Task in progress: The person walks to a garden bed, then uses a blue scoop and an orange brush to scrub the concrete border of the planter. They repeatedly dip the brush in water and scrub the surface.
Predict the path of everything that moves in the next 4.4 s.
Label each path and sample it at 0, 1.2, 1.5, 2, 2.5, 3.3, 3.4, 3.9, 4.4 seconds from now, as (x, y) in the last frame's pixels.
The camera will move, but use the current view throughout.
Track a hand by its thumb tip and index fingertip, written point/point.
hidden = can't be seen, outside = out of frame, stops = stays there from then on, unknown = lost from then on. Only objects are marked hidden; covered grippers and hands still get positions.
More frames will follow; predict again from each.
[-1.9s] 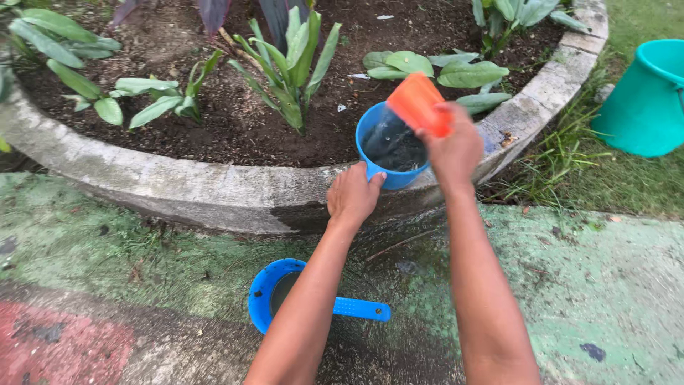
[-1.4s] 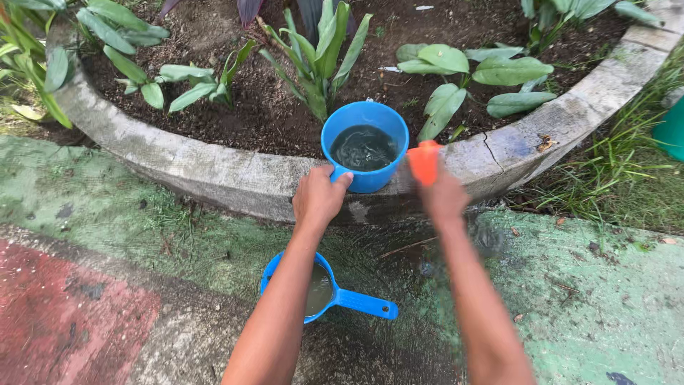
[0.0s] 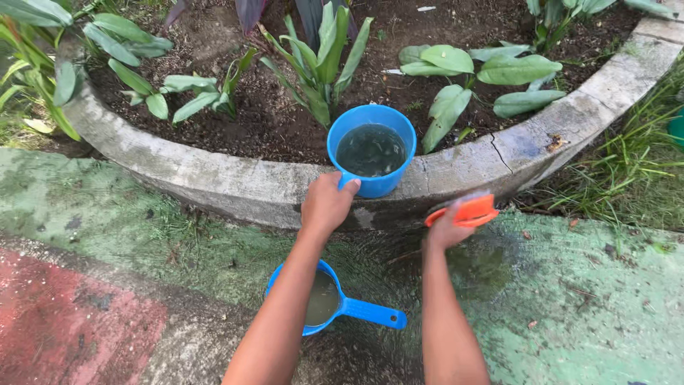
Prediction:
orange scrub brush: (465, 212) (451, 213) (446, 209) (458, 208) (451, 219) (444, 193) (460, 195) (492, 191) (463, 173)
left hand: (357, 181)/(347, 183) (356, 180)/(345, 183) (358, 180)/(346, 183) (357, 187)/(345, 192) (357, 182)/(345, 186) (358, 179)/(346, 183) (357, 179)/(342, 183) (350, 192)/(331, 176) (333, 194)/(326, 188)
right hand: (455, 199)/(476, 207) (432, 206)/(456, 215) (433, 202)/(453, 211) (443, 204)/(466, 215) (433, 212)/(460, 223) (427, 194)/(458, 197) (433, 193)/(463, 196) (462, 194)/(493, 196) (439, 190)/(469, 177)

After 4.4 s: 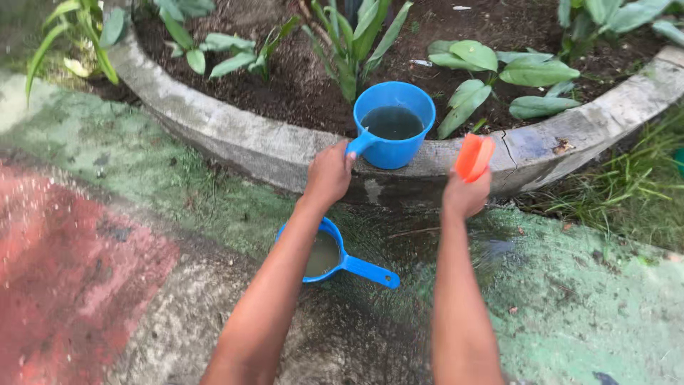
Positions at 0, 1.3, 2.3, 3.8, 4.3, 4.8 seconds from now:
light blue water scoop: (392, 124) (360, 120) (357, 117) (355, 124) (327, 122) (339, 127)
orange scrub brush: (473, 158) (445, 102) (479, 168) (386, 183) (379, 199) (358, 213)
left hand: (354, 153)/(348, 148) (345, 156)/(335, 148) (343, 147)/(331, 136) (339, 148)/(342, 159) (313, 147)/(315, 153) (319, 150)/(314, 151)
right hand: (448, 171)/(478, 163) (434, 123)/(468, 107) (453, 169)/(485, 159) (380, 198)/(396, 173) (363, 220)/(370, 217) (339, 222)/(357, 225)

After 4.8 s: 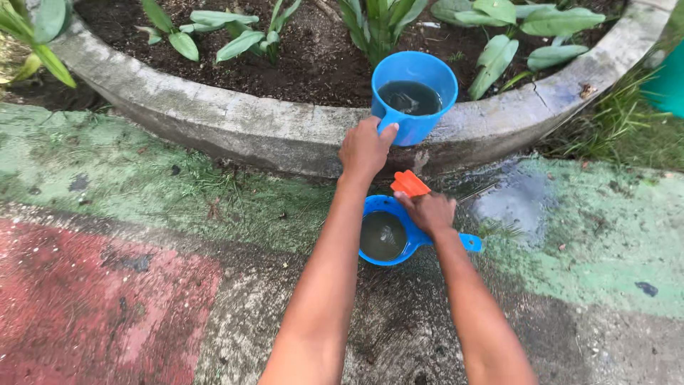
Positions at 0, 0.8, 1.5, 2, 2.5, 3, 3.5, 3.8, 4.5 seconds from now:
light blue water scoop: (413, 97) (412, 99) (413, 99) (410, 101) (406, 94) (369, 51) (347, 44) (329, 59) (324, 72)
orange scrub brush: (413, 187) (503, 194) (587, 200) (529, 226) (532, 176) (396, 146) (400, 155) (410, 138) (428, 110)
darker blue long-handled scoop: (387, 230) (513, 209) (547, 227) stops
left hand: (395, 126)/(381, 129) (393, 126)/(384, 133) (399, 131)/(393, 136) (395, 132)/(388, 142) (398, 127)/(397, 131) (369, 91)/(363, 97) (347, 87)/(345, 93) (328, 93)/(327, 101) (311, 107)/(306, 119)
right hand: (397, 199)/(411, 199) (536, 214)/(541, 228) (568, 217)/(588, 200) (541, 234)/(546, 226) (541, 189)/(544, 171) (394, 165)/(416, 137) (397, 171)/(417, 159) (401, 148)/(424, 138) (407, 123)/(430, 90)

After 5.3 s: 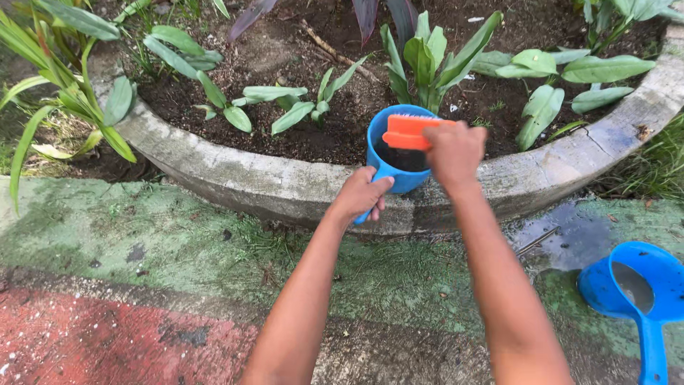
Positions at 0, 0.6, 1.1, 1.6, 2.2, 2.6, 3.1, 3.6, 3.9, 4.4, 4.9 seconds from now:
light blue water scoop: (402, 153) (395, 149) (401, 146) (400, 144) (443, 149) (468, 141) (478, 143) (481, 140) (478, 146) stops
orange scrub brush: (415, 133) (463, 187) (487, 181) (525, 193) (539, 196) (509, 225) (523, 222) (555, 211) (533, 221) (518, 218) (495, 225)
left hand: (392, 182)/(385, 189) (386, 172)/(371, 174) (391, 170)/(376, 171) (390, 174)/(375, 172) (428, 179)/(418, 182) (449, 176)/(435, 174) (457, 173)/(441, 171) stops
right hand: (431, 146)/(428, 137) (457, 200)/(481, 171) (476, 195)/(501, 170) (496, 203)/(532, 186) (518, 190)/(544, 197) (516, 214)/(522, 219) (525, 211)/(530, 214) (544, 205)/(557, 208) (523, 214)/(543, 220) (512, 206)/(524, 212) (504, 215)/(497, 221)

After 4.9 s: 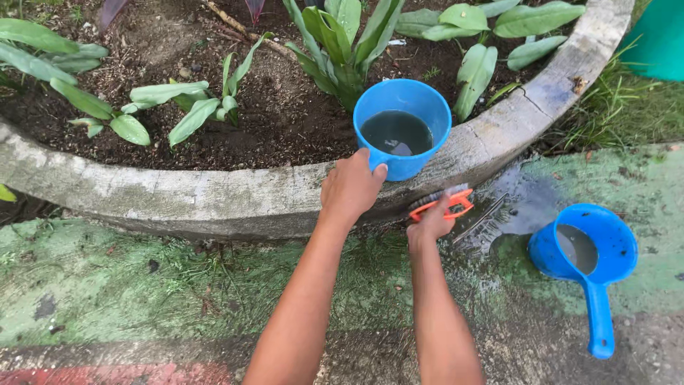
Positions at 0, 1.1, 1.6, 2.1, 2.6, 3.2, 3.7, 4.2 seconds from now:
light blue water scoop: (401, 129) (402, 128) (402, 130) (419, 131) (406, 134) (409, 128) (408, 121) (412, 121)
orange scrub brush: (444, 203) (505, 171) (487, 168) (412, 135) (433, 106) (430, 208) (422, 212) (461, 199)
left hand: (385, 169)/(368, 161) (385, 171)/(368, 163) (385, 170)/(368, 165) (398, 181)/(380, 167) (390, 169)/(374, 164) stops
right hand: (450, 193)/(446, 198) (500, 166)/(500, 175) (479, 157)/(491, 159) (424, 137)/(416, 136) (439, 132)/(446, 113) (413, 205)/(462, 199) (423, 202)/(450, 208) (458, 186)/(486, 193)

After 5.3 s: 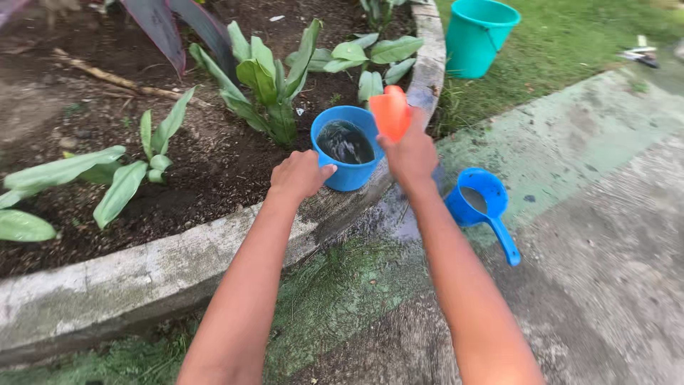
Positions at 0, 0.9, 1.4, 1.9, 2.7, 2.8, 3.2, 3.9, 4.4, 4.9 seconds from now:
light blue water scoop: (347, 148) (350, 165) (350, 168) (326, 172) (285, 169) (292, 169) (343, 159) (453, 179) (439, 180) (320, 179)
orange scrub brush: (390, 114) (346, 172) (358, 153) (397, 178) (372, 179) (392, 171) (435, 179) (428, 178) (414, 172) (385, 156)
left hand: (334, 171)/(316, 171) (322, 199)/(313, 186) (329, 195)/(315, 193) (312, 207)/(298, 210) (282, 212)/(275, 223) (289, 209)/(281, 221) (334, 197)/(324, 208) (428, 218)/(410, 215) (419, 212)/(404, 220) (311, 217)/(302, 232)
right hand: (382, 141)/(411, 115) (356, 185)/(352, 171) (376, 163)/(375, 159) (383, 183)/(405, 163) (361, 198)/(378, 170) (376, 186)/(395, 162) (423, 191)/(445, 172) (434, 197)/(436, 179) (427, 181)/(425, 174) (373, 169)/(391, 143)

